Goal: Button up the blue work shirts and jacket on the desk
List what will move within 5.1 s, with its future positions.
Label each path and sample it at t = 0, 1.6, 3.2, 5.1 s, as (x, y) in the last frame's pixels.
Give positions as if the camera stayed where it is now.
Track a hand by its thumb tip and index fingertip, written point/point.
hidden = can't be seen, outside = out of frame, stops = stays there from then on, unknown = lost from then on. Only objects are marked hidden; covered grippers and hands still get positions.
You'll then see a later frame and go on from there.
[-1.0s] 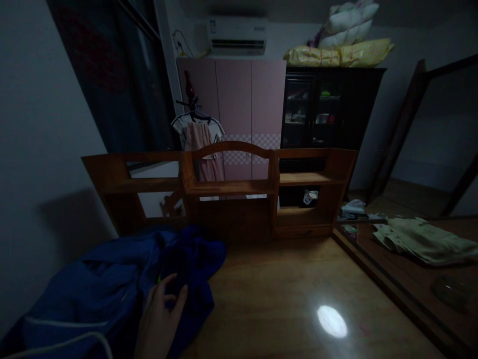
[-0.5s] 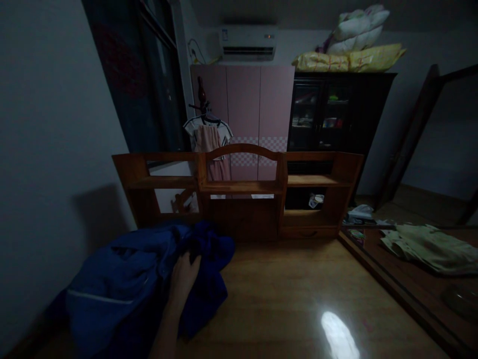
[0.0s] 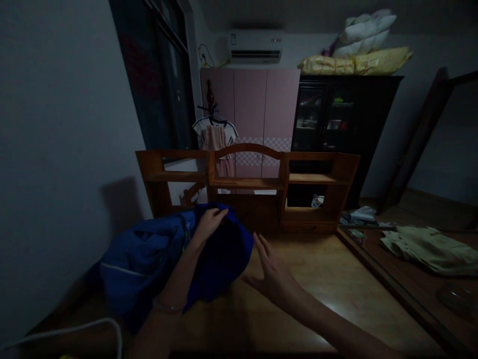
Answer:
medium-blue work shirt with neon stripe: (146, 257) (137, 241) (249, 150) (283, 265)
dark blue work jacket: (220, 254) (173, 290) (165, 268) (165, 268)
left hand: (228, 210)/(225, 218) (127, 218)/(121, 212) (232, 139)/(217, 114) (268, 271)/(279, 259)
right hand: (250, 276)/(258, 239) (187, 280)/(182, 247) unknown

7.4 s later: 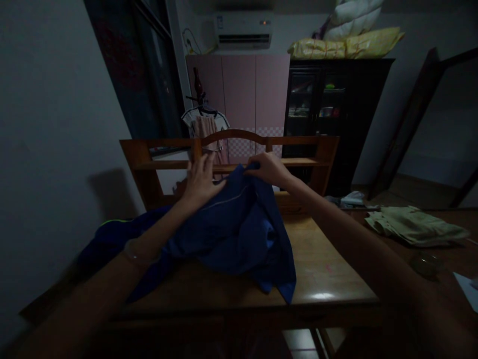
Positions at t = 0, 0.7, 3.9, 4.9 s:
medium-blue work shirt with neon stripe: (235, 227) (236, 228) (246, 259) (248, 259)
left hand: (221, 180)/(212, 156) (240, 175)/(243, 176) (223, 206)/(213, 196) (244, 238)/(243, 226)
right hand: (247, 172)/(248, 168) (253, 204)/(262, 171) (269, 205)/(273, 195) (272, 203)/(268, 191)

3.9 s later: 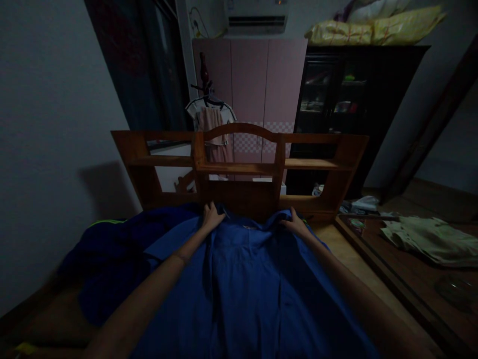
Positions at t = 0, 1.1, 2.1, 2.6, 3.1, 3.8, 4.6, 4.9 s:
left hand: (225, 214)/(213, 201) (248, 258)/(247, 241) (230, 214)/(228, 205) (250, 233)/(247, 224) (254, 229)/(250, 218) (253, 229)/(253, 219) (253, 243)/(256, 238) (253, 240)/(258, 236)
right hand: (280, 218)/(285, 204) (283, 215)/(279, 200) (286, 231)/(284, 218) (275, 232)/(271, 224) (261, 238)/(262, 221) (275, 234)/(267, 230) (264, 249)/(267, 242) (273, 249)/(267, 241)

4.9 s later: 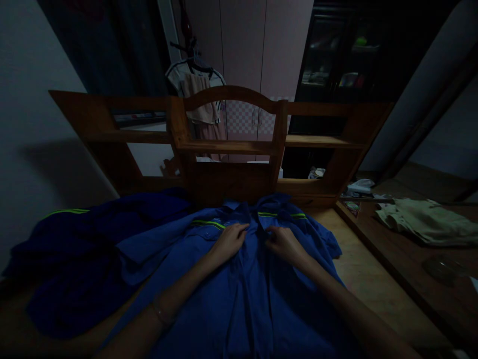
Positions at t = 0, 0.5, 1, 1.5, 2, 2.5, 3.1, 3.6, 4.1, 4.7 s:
medium-blue work shirt with neon stripe: (250, 279) (250, 291) (249, 284) (249, 275) (251, 277) (252, 277) (251, 276) (251, 276) (252, 279) (249, 280)
left hand: (247, 232)/(254, 226) (250, 230)/(254, 218) (250, 207)/(248, 209) (244, 200)/(242, 200) (240, 201)/(243, 191) (247, 235)/(241, 219) (242, 227)/(243, 225) (244, 228)/(246, 225) (245, 231)/(250, 229) (245, 232)/(247, 230)
right hand: (271, 241)/(265, 232) (276, 251)/(269, 252) (258, 234)/(268, 213) (269, 222)/(273, 207) (265, 226)/(256, 219) (263, 231)/(270, 202) (262, 232)/(258, 212) (262, 232)/(259, 229) (264, 223)/(257, 215) (254, 229)/(250, 227)

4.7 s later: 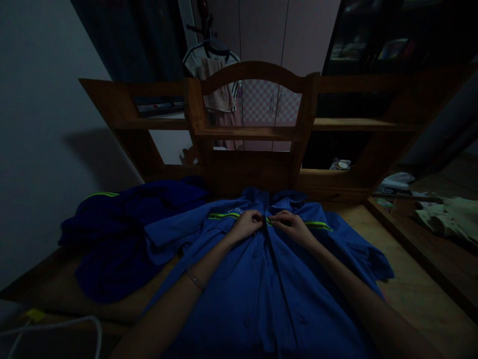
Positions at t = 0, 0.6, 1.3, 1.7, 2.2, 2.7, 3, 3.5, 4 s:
left hand: (263, 224)/(265, 222) (266, 221)/(266, 220) (267, 220)/(267, 219) (272, 221)/(268, 219) (268, 223)/(266, 223) (272, 224)/(270, 219) stops
right hand: (274, 222)/(269, 219) (275, 221)/(272, 219) (273, 222)/(272, 219) (272, 222)/(272, 220) (275, 219)/(272, 220) (276, 222)/(275, 222) (276, 222)/(274, 224) (275, 223)/(273, 225) (277, 226)/(277, 226)

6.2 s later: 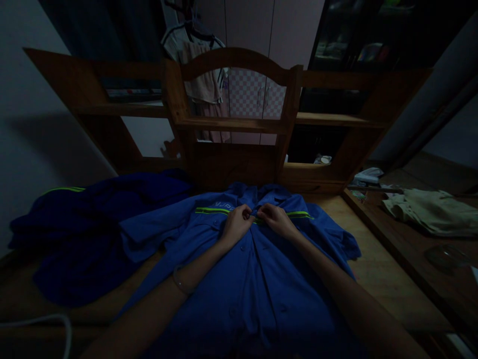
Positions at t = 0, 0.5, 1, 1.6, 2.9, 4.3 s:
medium-blue work shirt with neon stripe: (254, 267) (251, 272) (244, 294) (246, 297) (250, 269) (252, 271)
left hand: (252, 217)/(253, 215) (247, 212)/(248, 217) (242, 265)/(243, 254) (246, 265)/(242, 262) (255, 234)/(251, 233) (253, 235)/(251, 234)
right hand: (260, 213)/(259, 214) (267, 212)/(263, 211) (271, 262)/(263, 264) (273, 271)/(258, 265) (261, 233)/(258, 231) (259, 233)/(257, 231)

